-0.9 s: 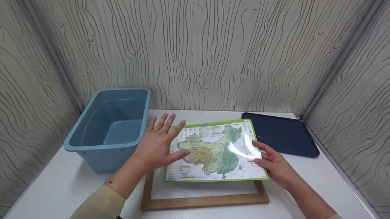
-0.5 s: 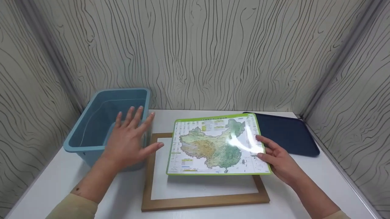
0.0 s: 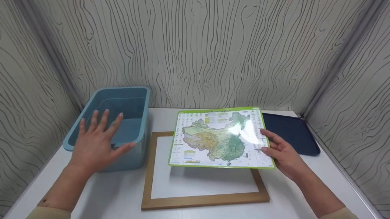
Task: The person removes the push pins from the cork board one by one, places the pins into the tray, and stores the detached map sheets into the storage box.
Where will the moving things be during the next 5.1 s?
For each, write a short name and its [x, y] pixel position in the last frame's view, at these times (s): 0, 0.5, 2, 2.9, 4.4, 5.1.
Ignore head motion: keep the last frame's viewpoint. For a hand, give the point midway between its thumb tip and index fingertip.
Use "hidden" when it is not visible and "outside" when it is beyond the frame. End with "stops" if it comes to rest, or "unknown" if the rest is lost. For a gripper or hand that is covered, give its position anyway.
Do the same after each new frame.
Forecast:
green-bordered laminated map sheet: [219, 137] [221, 137] [221, 139] [224, 142] [212, 149] [206, 154]
left hand: [133, 135] [126, 156] [164, 186] [188, 179] stops
right hand: [265, 144] [265, 144] [264, 143] [263, 143] [241, 148] [232, 151]

